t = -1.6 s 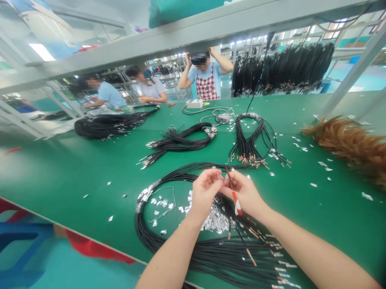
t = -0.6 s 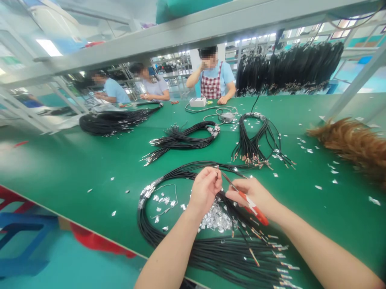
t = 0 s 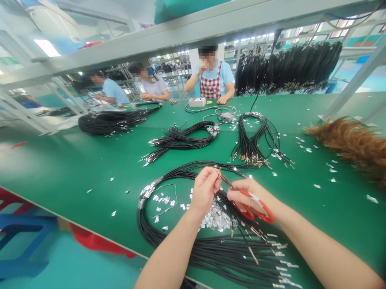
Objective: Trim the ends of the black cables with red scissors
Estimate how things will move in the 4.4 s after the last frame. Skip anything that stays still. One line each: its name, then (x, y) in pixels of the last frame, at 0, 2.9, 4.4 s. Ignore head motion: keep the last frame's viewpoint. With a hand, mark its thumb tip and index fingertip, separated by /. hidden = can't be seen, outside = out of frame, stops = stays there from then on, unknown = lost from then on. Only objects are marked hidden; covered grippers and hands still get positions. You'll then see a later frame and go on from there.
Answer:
red-handled scissors: (246, 199) (282, 205) (287, 208)
bunch of black cables: (178, 171) hidden (198, 168)
right hand: (226, 194)/(239, 204) (296, 210)/(287, 203) (303, 217)/(288, 205)

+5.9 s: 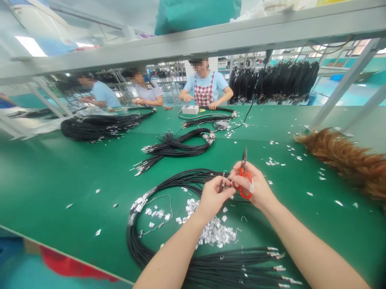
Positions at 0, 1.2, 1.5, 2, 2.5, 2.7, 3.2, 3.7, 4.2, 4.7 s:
red-handled scissors: (244, 175) (241, 178) (240, 181) (237, 192) (239, 193) (240, 189) (246, 188) (247, 182) (240, 190) (235, 198)
left hand: (235, 189)/(229, 187) (231, 186)/(231, 191) (230, 184)/(226, 186) (222, 178)/(220, 182) (225, 182)/(220, 184) (222, 179)/(219, 182) (231, 188)/(227, 188) (233, 188)/(228, 191) (232, 193)/(232, 196) (222, 181)/(223, 178)
right hand: (231, 178)/(236, 170) (230, 177)/(235, 171) (230, 178)/(235, 173) (227, 194)/(231, 183) (227, 195)/(231, 187) (230, 190)/(234, 185) (230, 181)/(234, 179) (232, 177)/(236, 174) (230, 182)/(233, 180) (220, 192)/(227, 188)

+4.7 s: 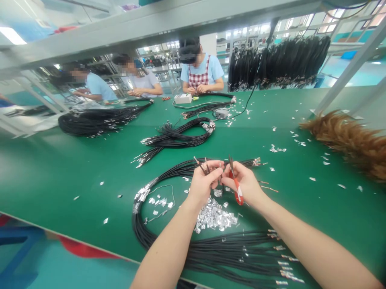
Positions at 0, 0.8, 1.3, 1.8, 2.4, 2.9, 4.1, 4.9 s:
red-handled scissors: (236, 185) (241, 181) (250, 198) (254, 199) (266, 177) (251, 173) (244, 180) (252, 174)
bunch of black cables: (175, 170) (173, 170) (176, 169) (180, 169) (183, 170) (178, 169) stops
left hand: (223, 169)/(223, 166) (222, 169)/(224, 172) (226, 168)/(226, 172) (229, 171)/(231, 174) (234, 175)/(240, 179) (242, 185)/(243, 190) (223, 167)/(224, 170) (232, 175)/(232, 176)
right hand: (221, 180)/(227, 175) (224, 179)/(232, 173) (232, 189)/(244, 201) (237, 183)/(243, 196) (248, 172)/(255, 168) (236, 173)/(241, 166) (230, 177)/(236, 175) (234, 168)/(237, 166)

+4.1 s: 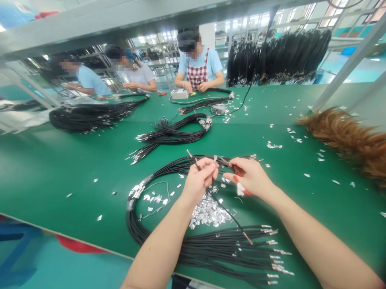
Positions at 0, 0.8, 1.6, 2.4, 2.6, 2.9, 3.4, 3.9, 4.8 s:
red-handled scissors: (238, 177) (246, 170) (238, 179) (232, 183) (231, 184) (234, 178) (239, 186) (256, 176) (245, 171)
left hand: (218, 164)/(218, 167) (226, 171)/(227, 172) (229, 174)/(222, 176) (219, 167)/(216, 163) (215, 165)/(214, 165) (220, 166)/(221, 169) (212, 164)/(210, 170) (226, 172)/(226, 172) (228, 174)/(226, 176)
right hand: (224, 174)/(231, 171) (228, 164)/(231, 163) (227, 171)/(231, 169) (217, 179)/(224, 175) (217, 177)/(224, 174) (219, 172)/(228, 170) (221, 183)/(231, 193) (233, 171)/(239, 166) (228, 167)/(237, 162)

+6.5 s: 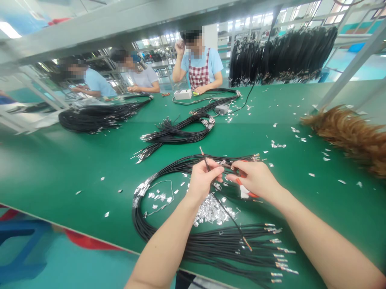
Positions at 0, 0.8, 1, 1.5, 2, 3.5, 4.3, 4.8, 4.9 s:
red-handled scissors: (241, 181) (245, 170) (241, 172) (237, 177) (235, 181) (239, 187) (249, 165) (244, 168) (243, 170)
left hand: (224, 167)/(218, 168) (231, 172)/(229, 173) (233, 174)/(230, 176) (229, 173)/(225, 176) (227, 170)/(224, 170) (216, 162)/(216, 166) (233, 174)/(229, 173) (230, 170)/(225, 171) (231, 172)/(225, 173)
right hand: (228, 176)/(233, 172) (232, 166)/(240, 163) (232, 166)/(239, 165) (231, 171)/(235, 171) (222, 179)/(231, 173) (222, 178)/(221, 185) (235, 165)/(241, 157) (231, 167)/(236, 157) (230, 167)/(235, 159)

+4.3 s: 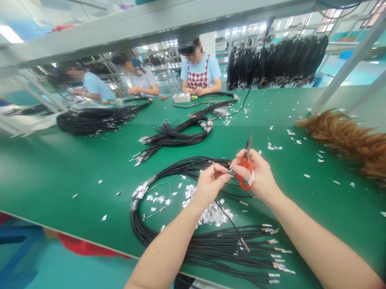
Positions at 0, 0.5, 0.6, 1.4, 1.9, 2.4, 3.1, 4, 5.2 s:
red-handled scissors: (246, 166) (241, 170) (240, 171) (236, 180) (236, 183) (236, 183) (245, 174) (240, 178) (237, 182)
left hand: (231, 175)/(227, 174) (227, 172)/(223, 172) (229, 173)/(223, 174) (219, 166)/(216, 167) (221, 168)/(217, 169) (222, 169)/(217, 169) (229, 173)/(226, 174) (229, 175)/(226, 176) (223, 170)/(222, 172)
right hand: (232, 166)/(238, 158) (228, 168)/(233, 159) (227, 168)/(232, 161) (223, 181)/(229, 171) (223, 182)/(229, 171) (224, 181)/(229, 171) (229, 168)/(235, 166) (233, 168)/(234, 167) (223, 176)/(232, 172)

